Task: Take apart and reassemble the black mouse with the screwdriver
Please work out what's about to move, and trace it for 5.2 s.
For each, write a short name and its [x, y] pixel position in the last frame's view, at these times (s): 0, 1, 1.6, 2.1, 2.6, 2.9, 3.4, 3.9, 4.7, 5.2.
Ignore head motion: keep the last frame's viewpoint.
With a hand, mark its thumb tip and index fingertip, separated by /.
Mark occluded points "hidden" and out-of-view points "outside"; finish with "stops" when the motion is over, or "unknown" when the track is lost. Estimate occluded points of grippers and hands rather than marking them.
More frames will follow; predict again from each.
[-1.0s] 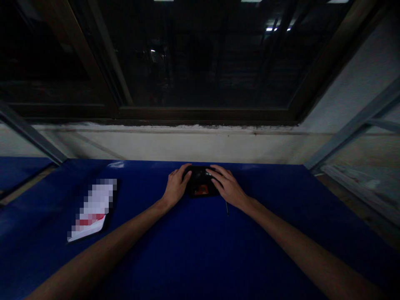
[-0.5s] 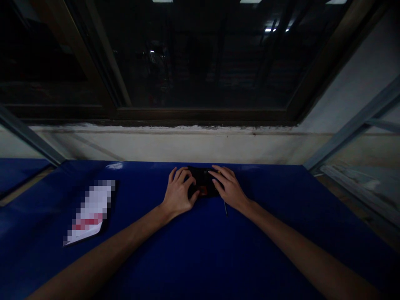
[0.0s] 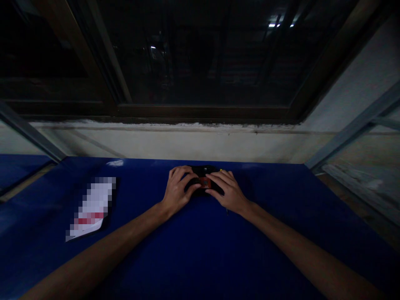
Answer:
black mouse top shell: [201, 171] [201, 171] [201, 171] [201, 171] [201, 171] [201, 171] [201, 171] [202, 172] [212, 164] [208, 177]
left hand: [198, 184]/[198, 177] [197, 184]/[199, 170] [198, 184]/[199, 172] [199, 184]/[199, 168] [199, 185]/[199, 171] [199, 185]/[200, 174] [199, 187]/[198, 180] [197, 188]/[196, 183] [200, 185]/[195, 168] [202, 187]/[199, 167]
right hand: [208, 189]/[206, 176] [213, 184]/[211, 170] [214, 181]/[213, 191] [212, 182]/[211, 170] [213, 182]/[211, 171] [217, 179]/[214, 186] [218, 175]/[211, 175] [218, 176]/[213, 174] [219, 168]/[217, 167] [222, 168]/[216, 172]

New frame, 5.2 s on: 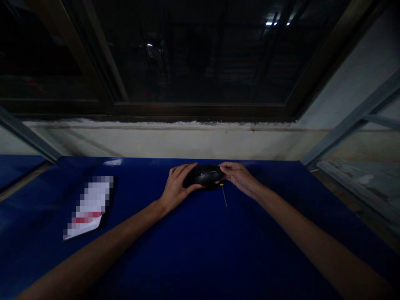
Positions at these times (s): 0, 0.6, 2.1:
black mouse base: [204, 186] [203, 189] [204, 176]
right hand: [220, 166]/[214, 170] [211, 188]/[202, 174] [214, 184]/[214, 183]

